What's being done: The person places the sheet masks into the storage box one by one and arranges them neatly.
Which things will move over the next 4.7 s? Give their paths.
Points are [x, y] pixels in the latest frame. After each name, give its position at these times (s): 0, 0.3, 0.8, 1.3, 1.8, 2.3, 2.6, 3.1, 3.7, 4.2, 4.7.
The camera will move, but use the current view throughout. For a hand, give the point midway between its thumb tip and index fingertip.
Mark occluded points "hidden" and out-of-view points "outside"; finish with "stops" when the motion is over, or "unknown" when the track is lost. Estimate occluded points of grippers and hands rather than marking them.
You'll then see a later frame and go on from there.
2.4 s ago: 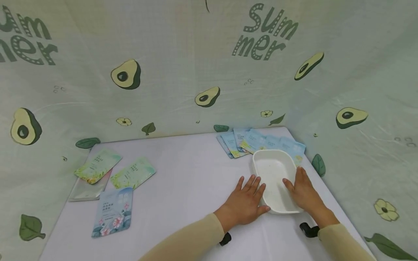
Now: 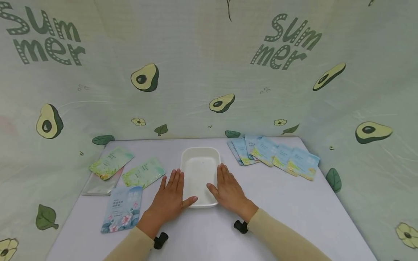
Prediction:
blue and yellow sheet mask packet: [304, 163] [304, 163] [304, 163] [304, 163] [305, 163] [301, 161] [274, 159] [255, 163] stops
right hand: [215, 178] [213, 177] [215, 178] [238, 169] [287, 161] [293, 165] [269, 168] [259, 160] stops

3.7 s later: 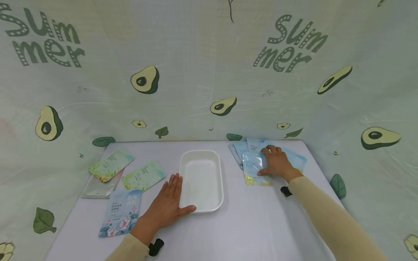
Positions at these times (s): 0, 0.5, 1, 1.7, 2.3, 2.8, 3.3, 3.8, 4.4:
blue and yellow sheet mask packet: [257, 168] [257, 169] [255, 169] [249, 161] [228, 158] [201, 172] [197, 176] [199, 174] [200, 177]
right hand: [262, 164] [264, 166] [264, 164] [260, 155] [236, 151] [207, 164] [202, 169] [203, 168] [209, 162]

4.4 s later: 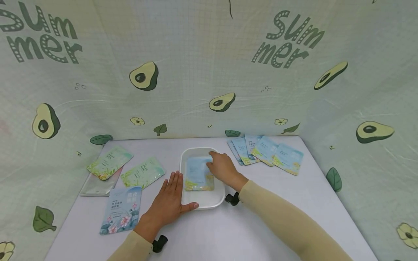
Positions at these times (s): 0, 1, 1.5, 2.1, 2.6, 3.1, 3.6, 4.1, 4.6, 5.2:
blue and yellow sheet mask packet: [288, 159] [287, 157] [270, 155] [250, 165] [250, 165] [249, 165] [246, 165] [246, 161] [236, 152] [205, 166]
right hand: [209, 159] [285, 165] [263, 167] [260, 165] [260, 163] [259, 163] [254, 159] [255, 156] [247, 147] [212, 159]

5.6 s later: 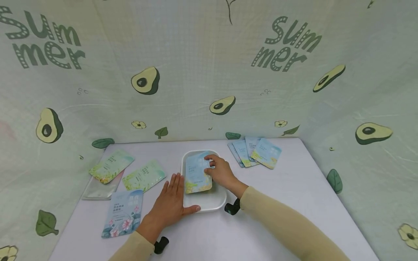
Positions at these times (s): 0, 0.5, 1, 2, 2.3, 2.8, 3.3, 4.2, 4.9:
blue and yellow sheet mask packet: [266, 153] [266, 153] [266, 153] [266, 151] [262, 152] [248, 164] stops
right hand: [205, 165] [204, 168] [206, 167] [266, 159] [260, 161] [250, 173] [253, 160] [253, 163] [253, 159]

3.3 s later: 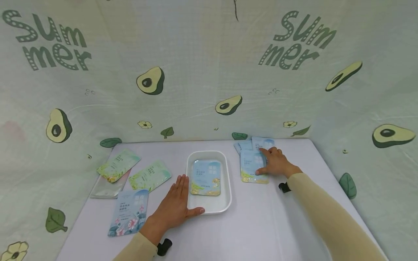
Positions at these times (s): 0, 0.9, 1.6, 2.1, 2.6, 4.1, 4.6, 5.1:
blue and yellow sheet mask packet: [254, 166] [254, 168] [252, 167] [252, 165] [249, 160] [204, 174] [205, 178] [205, 178]
right hand: [261, 162] [261, 165] [260, 160] [261, 161] [259, 155] [210, 169] [216, 161] [257, 158]

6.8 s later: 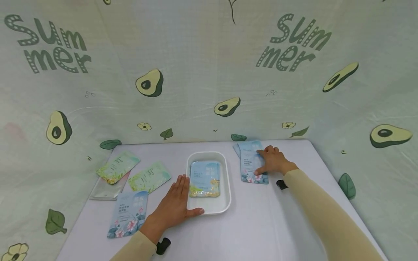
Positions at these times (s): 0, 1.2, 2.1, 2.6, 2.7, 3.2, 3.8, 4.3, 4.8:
blue pink-flowered sheet mask packet: [254, 167] [253, 168] [250, 165] [249, 159] [247, 158] [225, 163] [206, 173] [202, 175] [203, 177]
right hand: [258, 163] [262, 161] [261, 158] [260, 152] [258, 151] [235, 155] [213, 164] [208, 167] [209, 168]

